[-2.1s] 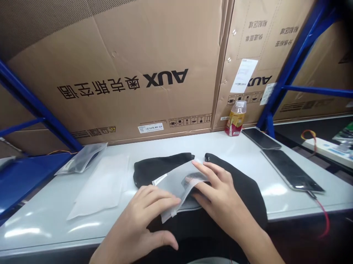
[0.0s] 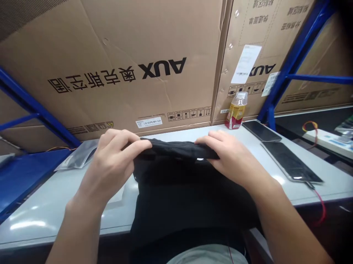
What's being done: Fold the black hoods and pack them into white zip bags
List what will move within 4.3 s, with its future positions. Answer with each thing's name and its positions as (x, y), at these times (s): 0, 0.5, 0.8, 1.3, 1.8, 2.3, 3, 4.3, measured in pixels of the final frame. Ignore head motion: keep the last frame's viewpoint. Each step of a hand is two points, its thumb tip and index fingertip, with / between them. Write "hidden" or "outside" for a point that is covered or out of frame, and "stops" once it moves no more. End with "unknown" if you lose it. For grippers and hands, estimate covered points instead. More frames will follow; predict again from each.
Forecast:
black fabric hood: (176, 153) (191, 187) (191, 192) (189, 190) (190, 188) (196, 190) (193, 191) (192, 191)
left hand: (127, 149)/(150, 148) (154, 236)/(164, 207) (161, 204)/(162, 216) (151, 157)/(153, 159) (167, 163)/(171, 158) (187, 203)/(190, 190) (184, 154)/(179, 158) (177, 188)/(175, 168)
right hand: (212, 155)/(198, 149) (230, 207)/(220, 193) (233, 185)/(225, 179) (223, 150)/(224, 151) (229, 166)/(228, 162) (226, 178)/(225, 170) (226, 162)/(225, 163) (210, 175)/(209, 161)

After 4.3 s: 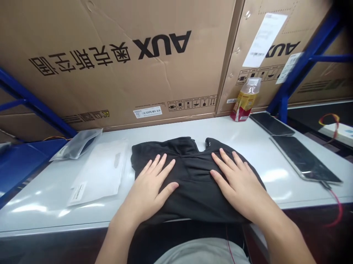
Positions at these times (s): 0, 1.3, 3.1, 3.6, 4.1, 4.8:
black fabric hood: (192, 187) (183, 186) (175, 178) (184, 176) (189, 171) (176, 176)
left hand: (176, 183)/(175, 161) (166, 184)/(171, 167) (122, 183)/(133, 179) (177, 188)/(187, 173) (202, 181)/(203, 166) (169, 185)/(175, 168)
right hand: (213, 170)/(212, 154) (227, 196)/(220, 189) (228, 166)/(225, 162) (218, 175)/(213, 160) (226, 163)/(233, 152) (208, 165)/(209, 166)

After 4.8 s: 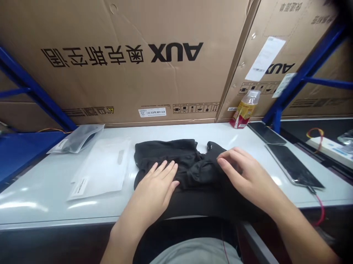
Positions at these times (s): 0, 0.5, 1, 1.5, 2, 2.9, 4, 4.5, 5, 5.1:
black fabric hood: (185, 174) (196, 171) (190, 177) (191, 175) (191, 175) (191, 173) (196, 167) (167, 184) (162, 187) (160, 187)
frosted white zip bag: (101, 169) (101, 169) (101, 169) (101, 163) (157, 181) (147, 204) (148, 204) (138, 205) stops
left hand: (176, 182)/(181, 168) (166, 179)/(172, 168) (193, 181)/(191, 161) (120, 163)/(118, 153) (158, 196)/(168, 203) (149, 183)/(142, 205) (162, 179)/(156, 198) (155, 185)/(151, 199) (161, 186)/(151, 196) (159, 181)/(150, 195)
right hand: (215, 166)/(214, 167) (209, 163)/(217, 159) (195, 182)/(184, 163) (210, 175)/(201, 162) (176, 185)/(175, 192) (196, 162)/(203, 165) (195, 163)/(196, 144) (174, 186)/(169, 170) (164, 190)/(161, 188) (160, 194)/(153, 192)

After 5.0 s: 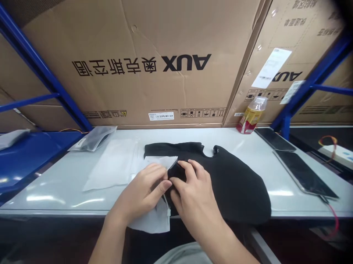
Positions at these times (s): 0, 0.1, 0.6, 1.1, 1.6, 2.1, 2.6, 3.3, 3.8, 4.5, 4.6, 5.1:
black fabric hood: (172, 183) (170, 183) (170, 189) (169, 193) (170, 195) (171, 190) (174, 184) (173, 177) (176, 176) (167, 171) stops
frosted white zip bag: (154, 193) (154, 193) (154, 193) (157, 192) (157, 191) (157, 176) (165, 173) stops
left hand: (173, 180)/(163, 190) (170, 176)/(162, 190) (169, 185)/(171, 179) (172, 182)/(175, 165) (176, 189)/(175, 165) (166, 176)/(177, 175) (178, 187)/(182, 168) (164, 192)/(180, 170) (162, 184)/(177, 167) (143, 188)/(158, 184) (144, 187)/(158, 182) (144, 189)/(161, 185)
right hand: (174, 186)/(170, 184) (171, 190)/(164, 188) (184, 188)/(177, 183) (173, 200)/(168, 190) (181, 215)/(169, 199) (188, 204)/(173, 189) (184, 209)/(171, 194) (188, 188)/(178, 173) (196, 170)/(187, 172) (157, 187)/(156, 186) (158, 188)/(158, 188) (178, 181)/(178, 189)

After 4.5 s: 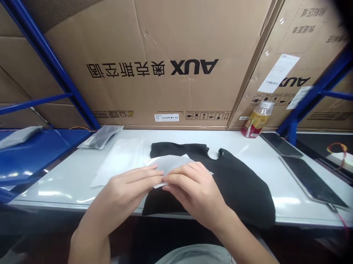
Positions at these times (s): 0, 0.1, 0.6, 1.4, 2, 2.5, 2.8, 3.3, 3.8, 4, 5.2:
black fabric hood: (174, 170) (173, 170) (172, 172) (179, 187) (178, 186) (182, 184) (177, 126) (175, 136) stops
frosted white zip bag: (174, 170) (173, 170) (171, 172) (176, 187) (176, 186) (180, 183) (177, 125) (175, 136) stops
black fabric hood: (226, 187) (226, 187) (226, 187) (226, 187) (226, 187) (226, 187) (226, 187) (224, 179) (214, 185) (211, 185) hidden
left hand: (153, 185)/(166, 182) (154, 184)/(167, 180) (154, 185)/(170, 183) (141, 201)/(155, 195) (180, 181)/(180, 164) (173, 200)/(193, 186) (170, 133)/(182, 123) (193, 179)/(197, 161) (191, 183)/(194, 165) (186, 177)/(188, 163) unknown
right hand: (166, 185)/(165, 184) (167, 186)/(167, 185) (185, 180)/(185, 188) (211, 192)/(217, 196) (184, 181)/(179, 166) (211, 172)/(203, 161) (213, 176)/(202, 167) (227, 159)/(220, 155) (239, 172)/(236, 171) (241, 188)/(231, 180) unknown

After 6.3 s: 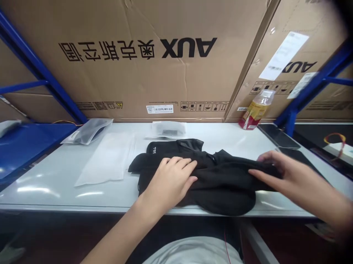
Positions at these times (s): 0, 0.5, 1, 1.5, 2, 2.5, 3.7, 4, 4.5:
black fabric hood: (207, 176) (188, 173) (188, 169) (184, 165) (181, 167) (196, 152) stops
frosted white zip bag: (106, 160) (106, 160) (106, 160) (106, 160) (106, 160) (106, 160) (165, 171) (175, 183) (163, 197)
left hand: (197, 176)/(200, 165) (176, 181)/(182, 168) (168, 182)/(177, 170) (165, 179)/(176, 173) (177, 168)/(182, 154) (176, 170)/(177, 156) (160, 172)/(170, 162) (178, 183)/(192, 168) (156, 169)/(151, 180)
right hand: (253, 168)/(260, 163) (188, 177)/(188, 155) (209, 170)/(217, 167) (187, 173)/(184, 153) (184, 177)/(176, 159) (181, 175)/(183, 157) (194, 166)/(199, 180) (189, 168)/(196, 184) (194, 165)/(203, 182)

